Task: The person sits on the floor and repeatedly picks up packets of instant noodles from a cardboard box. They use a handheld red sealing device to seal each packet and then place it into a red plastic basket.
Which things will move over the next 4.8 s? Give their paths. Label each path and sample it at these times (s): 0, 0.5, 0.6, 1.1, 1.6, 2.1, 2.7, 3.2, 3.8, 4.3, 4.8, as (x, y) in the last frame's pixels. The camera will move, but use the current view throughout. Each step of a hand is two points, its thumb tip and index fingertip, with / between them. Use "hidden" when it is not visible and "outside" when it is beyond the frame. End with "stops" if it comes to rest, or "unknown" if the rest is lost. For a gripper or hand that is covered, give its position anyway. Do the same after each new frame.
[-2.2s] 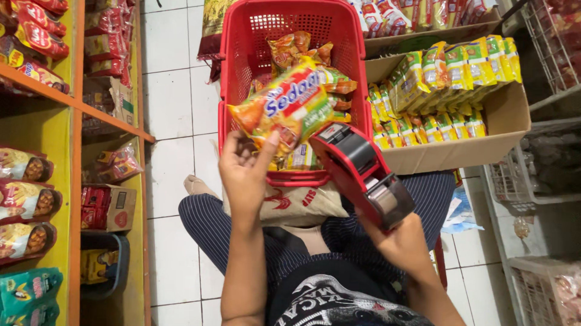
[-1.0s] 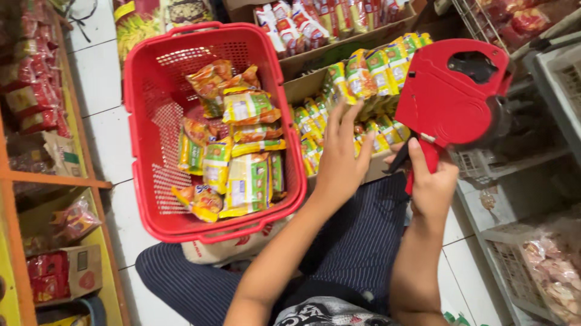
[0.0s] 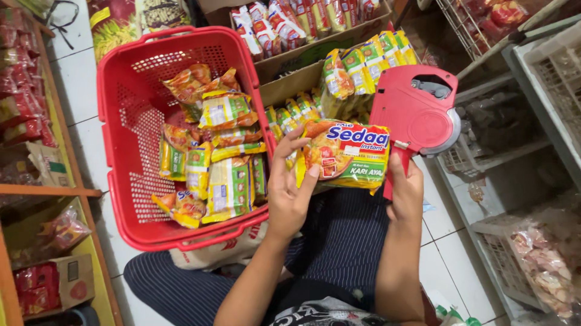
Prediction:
red handheld label gun: (414, 113) (412, 120) (407, 120) (392, 125) (380, 134) (350, 162) (297, 195) (325, 177) (403, 122) (446, 81) (432, 109)
yellow Mie Sedaap noodle packet: (345, 154) (323, 175) (317, 175) (304, 182) (284, 176) (247, 151) (247, 157) (166, 153) (188, 131) stops
yellow Mie Sedaap noodle packet: (337, 76) (337, 76) (337, 76) (337, 76) (337, 76) (337, 76) (337, 76) (337, 76) (337, 76) (335, 72) (335, 118)
left hand: (317, 167)/(306, 140) (287, 196)/(263, 157) (284, 195)/(271, 165) (257, 202)/(260, 184) (248, 201)/(241, 179) (216, 181)/(208, 166) (227, 185)/(217, 169) (166, 183)/(134, 174) (293, 176)/(281, 154) (358, 91)/(345, 57) (338, 146)/(332, 119)
right hand: (395, 157)/(386, 155) (364, 183)/(368, 166) (357, 188)/(361, 163) (340, 186)/(347, 181) (340, 191)/(343, 175) (332, 211)/(327, 204) (293, 239)/(295, 225) (317, 226)/(320, 214) (373, 169)/(372, 163) (422, 125)/(408, 125) (411, 147)/(397, 147)

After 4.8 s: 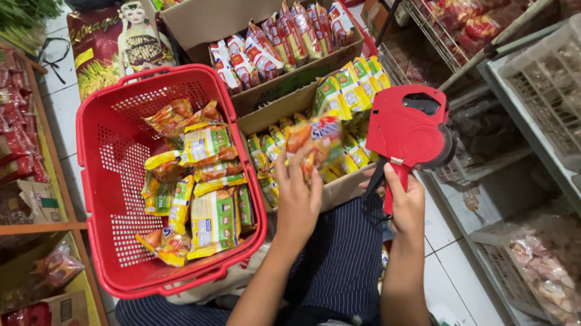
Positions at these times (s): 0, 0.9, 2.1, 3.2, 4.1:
red handheld label gun: (409, 129) (404, 156) (414, 160) (295, 221) (346, 189)
yellow Mie Sedaap noodle packet: (313, 142) (321, 214) (327, 224) (245, 173) (168, 203)
left hand: (315, 174)/(307, 149) (288, 241)/(288, 220) (288, 253)/(289, 230) (226, 222)/(216, 216) (212, 228)/(188, 214)
right hand: (391, 167)/(378, 167) (364, 220)/(364, 206) (369, 227)/(378, 203) (298, 270)/(297, 254) (333, 240)/(332, 230)

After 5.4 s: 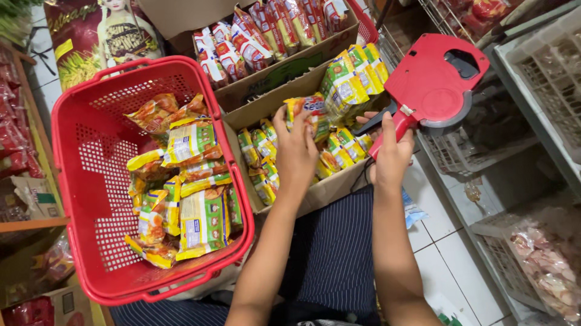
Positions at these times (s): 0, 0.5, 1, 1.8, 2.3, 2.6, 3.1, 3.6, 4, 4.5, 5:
red handheld label gun: (436, 81) (426, 84) (357, 154) (389, 202) (343, 238) (287, 240) (307, 216) (391, 165) (447, 52) (456, 67) (469, 74)
yellow Mie Sedaap noodle packet: (307, 116) (307, 184) (293, 228) (245, 194) (253, 184) (231, 189) (143, 208) (127, 203) stops
yellow Mie Sedaap noodle packet: (343, 83) (343, 83) (343, 83) (343, 83) (343, 83) (343, 83) (343, 83) (343, 83) (343, 83) (336, 72) (321, 98)
yellow Mie Sedaap noodle packet: (365, 70) (365, 70) (365, 70) (365, 70) (365, 70) (365, 70) (365, 70) (365, 70) (365, 70) (359, 69) (352, 98)
yellow Mie Sedaap noodle packet: (378, 62) (378, 62) (378, 62) (378, 62) (378, 62) (378, 62) (378, 62) (378, 62) (378, 62) (372, 74) (363, 92)
left hand: (308, 128)/(305, 112) (284, 209)/(270, 172) (262, 254)/(246, 206) (215, 236)/(216, 220) (224, 233)/(210, 218) (204, 239)/(190, 225) (139, 261)/(83, 254) (297, 243)/(285, 218) (343, 114)/(338, 88) (381, 82)/(369, 67) (357, 103)/(349, 90)
right hand: (389, 116)/(384, 110) (381, 120)/(377, 116) (325, 237)/(336, 193) (349, 252)/(355, 234) (310, 285)/(313, 267) (283, 289)/(285, 269) (303, 269)/(303, 261) (358, 218)/(360, 204) (394, 86)/(393, 81) (403, 90)/(399, 94) (411, 96)/(405, 95)

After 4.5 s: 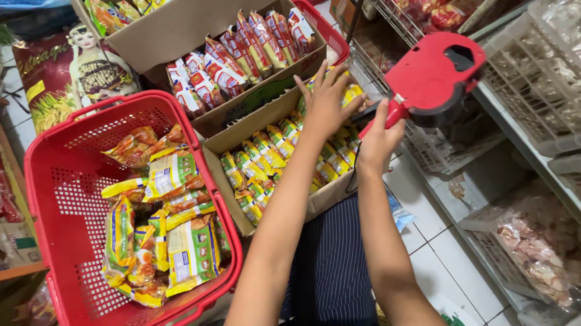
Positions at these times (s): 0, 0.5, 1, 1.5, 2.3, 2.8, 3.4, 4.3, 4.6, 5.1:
red handheld label gun: (434, 77) (447, 84) (444, 86) (448, 105) (336, 203) (342, 200) (288, 273) (344, 221) (382, 166) (392, 107)
yellow Mie Sedaap noodle packet: (320, 91) (308, 116) (297, 168) (278, 199) (279, 277) (204, 255) (215, 224) (143, 219) stops
yellow Mie Sedaap noodle packet: (341, 86) (338, 115) (330, 169) (330, 169) (330, 169) (330, 169) (330, 169) (330, 169) (330, 169) (293, 174)
yellow Mie Sedaap noodle packet: (355, 91) (347, 106) (312, 160) stops
left hand: (364, 97)/(351, 83) (343, 120)/(334, 107) (319, 185)/(279, 153) (274, 225)/(263, 196) (216, 290)/(235, 264) (169, 308)/(169, 277) (187, 282)/(178, 255) (244, 287)/(219, 262) (312, 247)/(299, 220) (338, 175)/(301, 148)
right hand: (386, 102)/(383, 106) (394, 108)/(389, 108) (389, 110)/(388, 110) (397, 146)/(390, 142) (301, 302)/(307, 250) (330, 272)/(308, 265) outside/(281, 314) (338, 280)/(331, 266) (365, 221)/(354, 210) (372, 151)/(358, 148)

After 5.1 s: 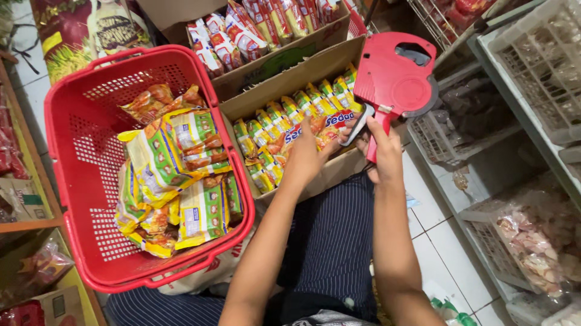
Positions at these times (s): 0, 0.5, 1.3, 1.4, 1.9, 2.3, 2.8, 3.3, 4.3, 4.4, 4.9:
red handheld label gun: (395, 77) (400, 76) (338, 127) (338, 131) (303, 211) (264, 220) (304, 199) (406, 125) (389, 78) (419, 82) (373, 134)
yellow Mie Sedaap noodle packet: (295, 138) (297, 139) (273, 208) (270, 207) (191, 190) (206, 184) (124, 150) (134, 144) stops
yellow Mie Sedaap noodle packet: (336, 127) (336, 127) (336, 127) (336, 127) (336, 127) (336, 127) (336, 127) (336, 127) (323, 120) (322, 113) (303, 199)
left hand: (338, 142)/(305, 115) (284, 176)/(246, 143) (229, 240)/(223, 201) (228, 242)/(231, 210) (167, 232)/(152, 217) (189, 232)/(164, 219) (142, 209)/(80, 193) (320, 189)/(307, 160) (317, 137)/(301, 116) (312, 143)/(296, 121) (270, 224)/(254, 192)
right hand: (372, 119)/(359, 116) (376, 116)/(364, 112) (301, 211)/(306, 176) (297, 211)/(304, 177) (291, 261)/(290, 240) (266, 265)/(265, 251) (298, 254)/(296, 238) (373, 178)/(372, 165) (360, 124)/(354, 121) (381, 128)/(373, 123) (345, 213)/(347, 196)

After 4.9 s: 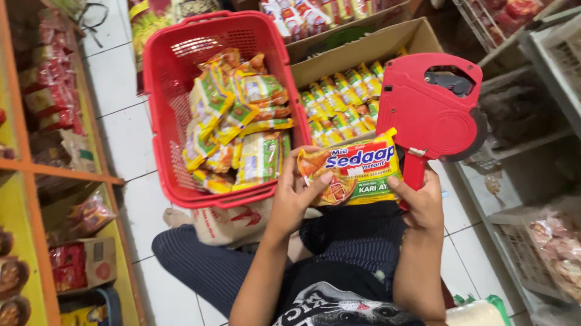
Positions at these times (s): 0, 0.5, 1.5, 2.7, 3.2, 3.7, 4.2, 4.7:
red handheld label gun: (429, 109) (427, 109) (319, 190) (445, 78) (462, 110) (468, 141) (462, 143) (456, 115)
yellow Mie Sedaap noodle packet: (350, 169) (336, 171) (255, 141) (187, 66) stops
left hand: (329, 176)/(315, 147) (315, 188)/(313, 169) (243, 177)/(228, 159) (358, 141)/(364, 127) (356, 164)/(361, 152) (357, 177)/(365, 163) (355, 177)/(365, 165) (370, 178)/(367, 162)
right hand: (393, 180)/(395, 168) (376, 178)/(378, 160) (319, 231)/(319, 215) (422, 117)/(429, 107) (426, 145)/(434, 140) (426, 165)/(423, 165) (423, 168)/(422, 166) (424, 149)/(433, 143)

